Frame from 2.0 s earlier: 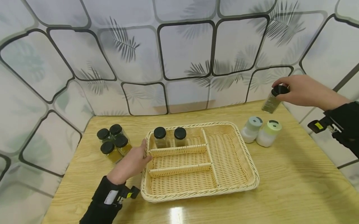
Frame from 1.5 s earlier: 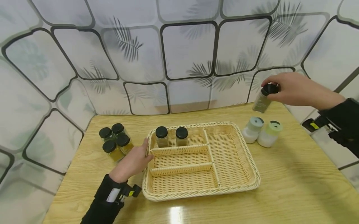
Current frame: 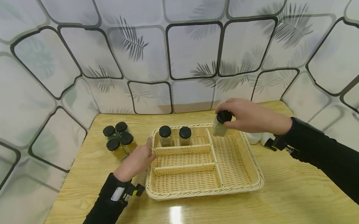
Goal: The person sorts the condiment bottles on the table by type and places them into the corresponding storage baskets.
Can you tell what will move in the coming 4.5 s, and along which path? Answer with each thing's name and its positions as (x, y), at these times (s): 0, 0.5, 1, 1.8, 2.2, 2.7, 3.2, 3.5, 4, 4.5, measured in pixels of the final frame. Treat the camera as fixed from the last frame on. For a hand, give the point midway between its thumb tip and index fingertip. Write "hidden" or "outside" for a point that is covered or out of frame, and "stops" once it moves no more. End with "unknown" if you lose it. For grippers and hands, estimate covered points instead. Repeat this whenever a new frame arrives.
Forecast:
black-lidded glass jar of beige spice: (222, 123) (209, 126) (203, 129) (203, 133) stops
right hand: (220, 119) (207, 122) (201, 126) (199, 131) (199, 133) (198, 133) (199, 134) (201, 133) (212, 130) (226, 127)

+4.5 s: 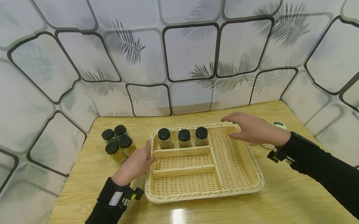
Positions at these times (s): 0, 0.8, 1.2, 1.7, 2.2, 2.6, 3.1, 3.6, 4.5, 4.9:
white shaker with blue lid: (255, 127) (255, 127) (255, 127) (255, 127) (253, 130) (253, 130) (253, 129) (255, 124) (245, 129) (234, 133)
right hand: (225, 128) (245, 124) (249, 123) (251, 124) (253, 125) (253, 126) (254, 123) (256, 117) (244, 121) (234, 126)

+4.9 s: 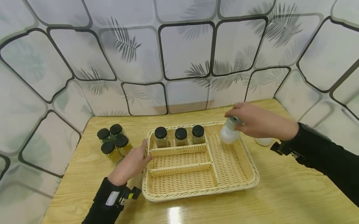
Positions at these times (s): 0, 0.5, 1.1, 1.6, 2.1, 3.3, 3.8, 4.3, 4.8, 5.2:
white shaker with blue lid: (231, 130) (224, 134) stops
white shaker with light green lid: (264, 141) (264, 141) (264, 141) (264, 141) (264, 141) (264, 141) (264, 141) (268, 133) stops
right hand: (230, 124) (223, 128) (222, 128) (221, 128) (222, 126) (252, 123) (263, 125) (266, 125) stops

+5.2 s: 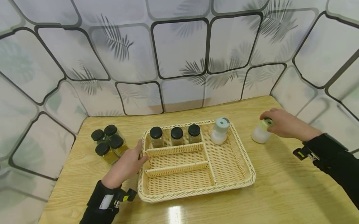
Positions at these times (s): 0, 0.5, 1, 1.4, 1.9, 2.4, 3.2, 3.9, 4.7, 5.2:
white shaker with light green lid: (263, 131) (262, 131) (261, 131) (255, 135) (250, 138) (241, 142) (231, 153) (230, 156) stops
right hand: (263, 124) (263, 124) (260, 124) (254, 128) (249, 131) (240, 136) (231, 147) (229, 151) stops

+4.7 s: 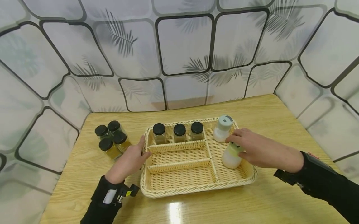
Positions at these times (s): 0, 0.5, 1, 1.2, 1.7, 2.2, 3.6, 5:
right hand: (232, 149) (232, 149) (239, 144) (243, 142) (248, 138) (243, 135) (238, 133) (238, 133)

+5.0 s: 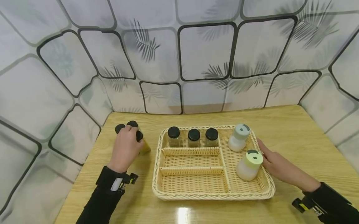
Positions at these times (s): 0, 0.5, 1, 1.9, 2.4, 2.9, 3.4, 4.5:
black-lidded glass jar of yellow spice: (142, 142) (145, 141) (150, 140) (179, 146) (194, 151) (204, 154) (209, 156) (210, 156)
left hand: (139, 135) (143, 133) (149, 132) (179, 140) (195, 144) (205, 149) (209, 152) (212, 151)

